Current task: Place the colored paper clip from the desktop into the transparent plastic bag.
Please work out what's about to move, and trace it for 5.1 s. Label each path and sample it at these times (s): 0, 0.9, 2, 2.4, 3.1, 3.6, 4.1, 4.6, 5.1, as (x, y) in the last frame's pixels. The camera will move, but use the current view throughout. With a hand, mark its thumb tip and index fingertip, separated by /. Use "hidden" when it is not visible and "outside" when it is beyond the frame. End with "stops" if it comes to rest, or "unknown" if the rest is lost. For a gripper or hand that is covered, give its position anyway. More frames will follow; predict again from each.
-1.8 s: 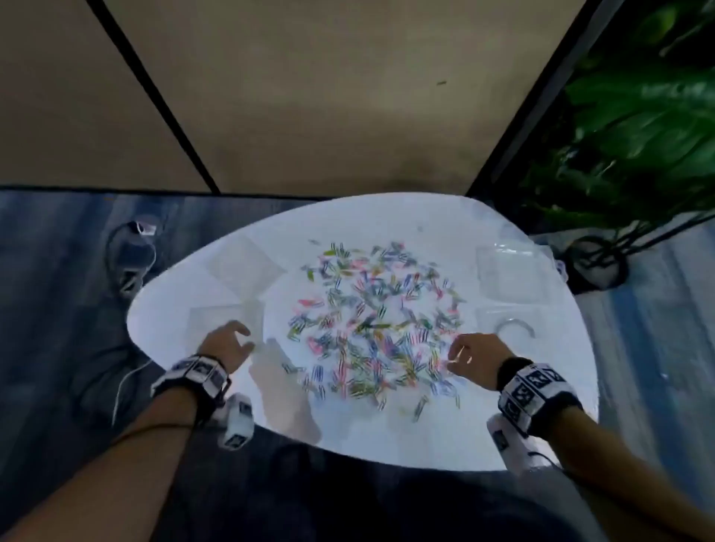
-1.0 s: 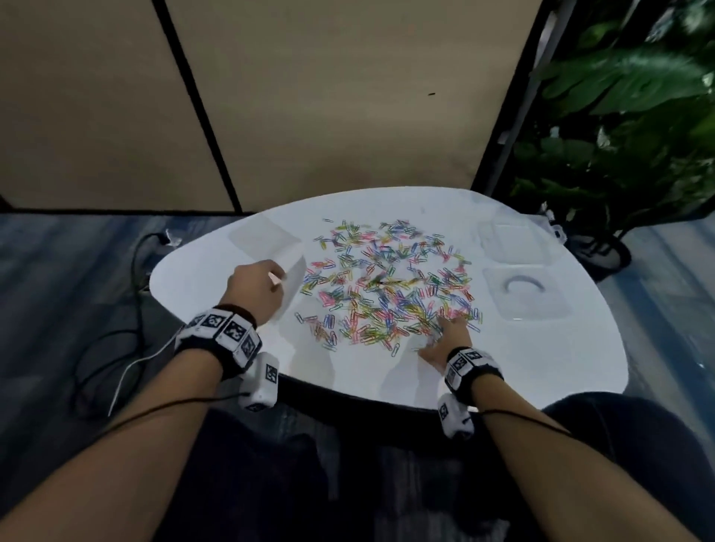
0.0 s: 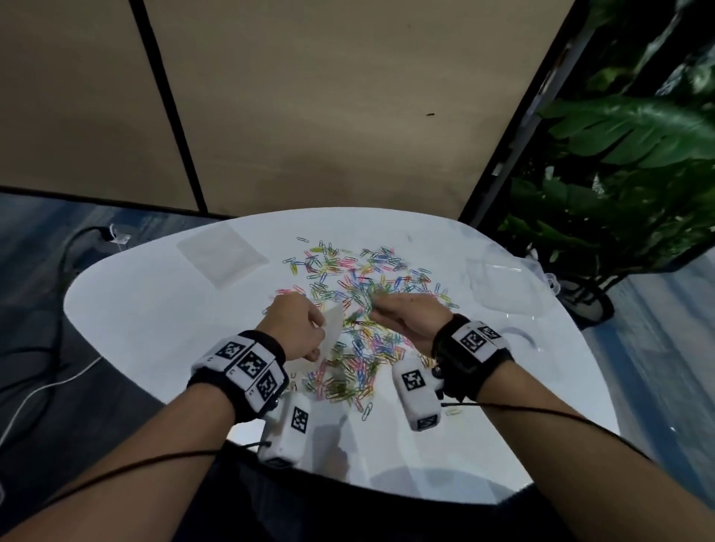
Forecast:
transparent plastic bag: (327, 333) (325, 326) (335, 332) (327, 353) (339, 337) (334, 337) (332, 335) (333, 335) (327, 358)
pinch of colored paper clips: hidden hidden (398, 323) (350, 327) hidden hidden hidden hidden hidden
pinch of colored paper clips: hidden hidden hidden hidden hidden hidden (386, 355) (375, 295) hidden
left hand: (314, 329)/(319, 323) (315, 309)/(321, 300) (321, 319)/(331, 309) (330, 322)/(339, 312) (331, 316)/(337, 308) (324, 315)/(333, 303) (319, 316)/(330, 304) (321, 314)/(330, 302) (335, 315)/(341, 306)
right hand: (374, 300)/(374, 305) (405, 325)/(401, 312) (397, 318)/(397, 315) (353, 327)/(351, 321) (414, 353)/(417, 334) (403, 395)/(422, 360) (402, 353)/(395, 360) (387, 292)/(382, 291) (344, 322)/(344, 319)

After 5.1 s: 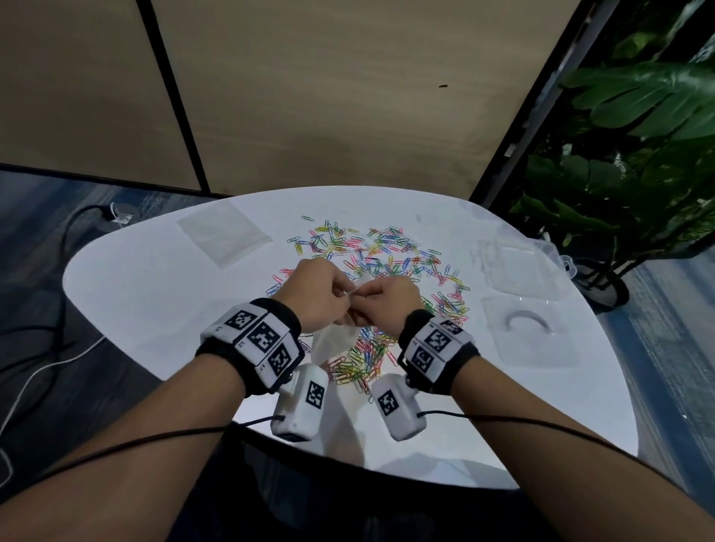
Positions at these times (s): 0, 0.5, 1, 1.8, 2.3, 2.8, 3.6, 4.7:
transparent plastic bag: (333, 339) (332, 312) (325, 311) (337, 318) (330, 332) (330, 331) (318, 311) (330, 333)
left hand: (342, 295)/(348, 286) (316, 286)/(325, 275) (308, 284)/(322, 273) (328, 287)/(336, 276) (332, 291)/(344, 279) (332, 290)/(341, 279) (300, 282)/(313, 272) (330, 291)/(345, 284)
right hand: (351, 302)/(350, 299) (388, 321)/(391, 304) (387, 348)/(379, 349) (366, 275)/(360, 272) (349, 300)/(348, 295) (357, 304)/(330, 306) (383, 342)/(378, 316) (340, 308)/(332, 299)

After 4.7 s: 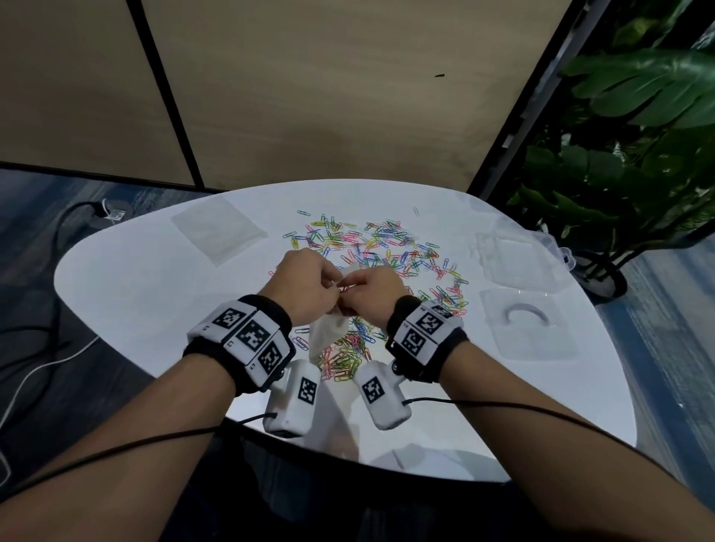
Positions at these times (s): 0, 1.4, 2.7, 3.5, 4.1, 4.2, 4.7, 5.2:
transparent plastic bag: (328, 330) (227, 322) (213, 305) (232, 310) (230, 327) (227, 332) (232, 309) (239, 309)
pinch of colored paper clips: hidden hidden hidden (296, 345) (240, 295) hidden hidden hidden
left hand: (328, 288)/(343, 280) (210, 297)/(225, 287) (185, 282)/(200, 273) (213, 289)/(230, 278) (220, 291)/(234, 282) (221, 294)/(235, 283) (209, 288)/(226, 280) (224, 294)/(237, 282)
right hand: (338, 304)/(330, 295) (364, 335)/(356, 341) (257, 297)/(248, 296) (304, 334)/(300, 334) (239, 296)/(236, 292) (234, 303)/(235, 298) (282, 291)/(271, 285) (342, 361)/(320, 345)

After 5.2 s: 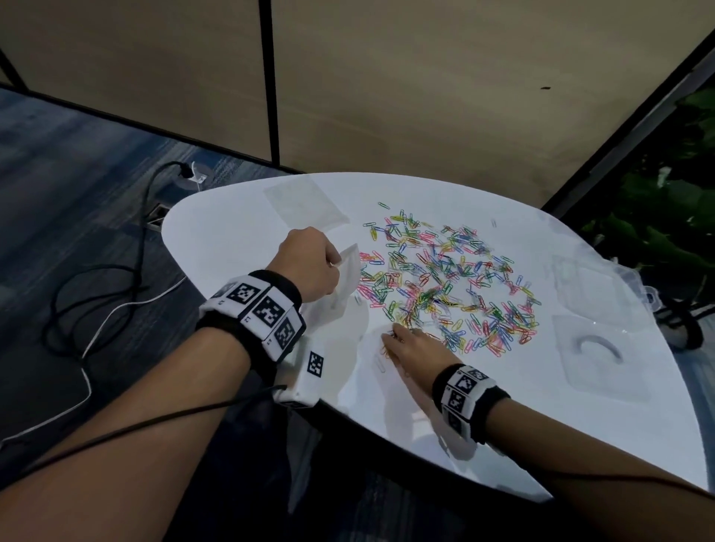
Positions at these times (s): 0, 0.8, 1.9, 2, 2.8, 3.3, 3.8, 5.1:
transparent plastic bag: (336, 287) (349, 306) (353, 291) (351, 293) (359, 296) (357, 315) (360, 298) (369, 299)
left hand: (327, 271)/(337, 262) (350, 276)/(359, 270) (343, 272)/(354, 265) (341, 271)/(350, 261) (350, 276)/(362, 272) (367, 280)/(375, 277) (348, 272)/(361, 270) (361, 279)/(370, 273)
right hand: (409, 356)/(388, 336) (378, 270)/(374, 266) (392, 343)/(372, 332) (401, 392)/(374, 359) (431, 304)/(429, 301) (380, 296)/(377, 285) (410, 275)/(390, 275) (409, 276)/(405, 271)

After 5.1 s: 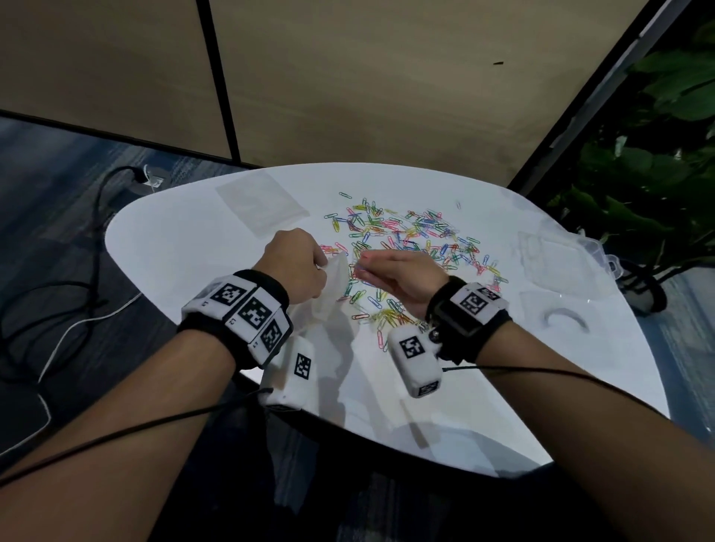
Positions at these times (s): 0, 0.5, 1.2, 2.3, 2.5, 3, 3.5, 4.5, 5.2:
transparent plastic bag: (325, 293) (312, 300) (315, 289) (329, 316) (332, 316) (333, 315) (320, 296) (333, 290) (321, 306)
left hand: (314, 273)/(326, 266) (307, 272)/(321, 267) (302, 272)/(315, 263) (343, 283)/(349, 281) (343, 280)/(351, 277) (338, 281)/(348, 277) (308, 274)/(322, 266) (318, 271)/(330, 269) (321, 275)/(333, 270)
right hand: (365, 265)/(361, 260) (351, 266)/(327, 262) (381, 340)/(376, 308) (346, 292)/(342, 288) (346, 292)/(342, 292) (359, 292)/(336, 292) (401, 356)/(427, 316) (383, 262)/(379, 256) (347, 279)/(327, 283)

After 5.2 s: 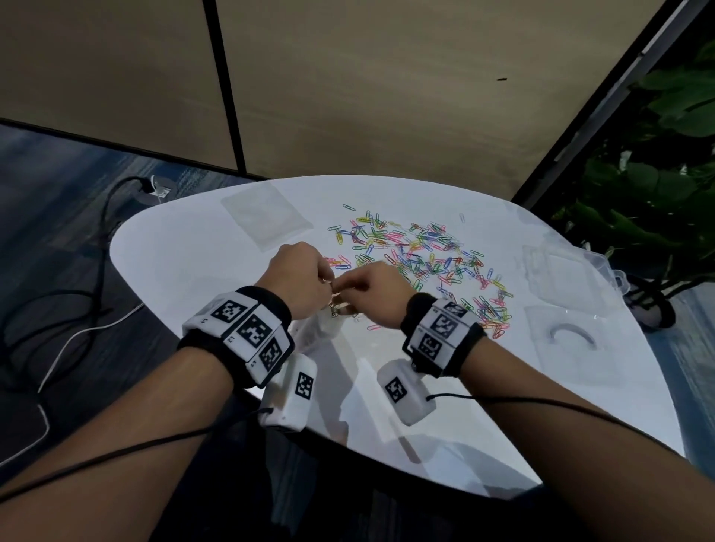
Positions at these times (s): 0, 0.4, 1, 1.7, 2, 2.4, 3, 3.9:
transparent plastic bag: (323, 321) (324, 306) (329, 307) (326, 322) (322, 331) (330, 304) (335, 306) (334, 329)
left hand: (324, 289)/(336, 284) (306, 284)/(321, 277) (314, 289)/(328, 279) (324, 290)/(337, 287) (333, 290)/(344, 289) (314, 283)/(330, 280) (330, 276)/(334, 282) (345, 280)/(345, 284)
right hand: (350, 293)/(330, 297) (375, 341)/(359, 312) (419, 304)/(410, 306) (347, 302)/(344, 291) (343, 296)/(332, 302) (376, 301)/(363, 289) (436, 332)/(429, 325) (362, 300)/(352, 289)

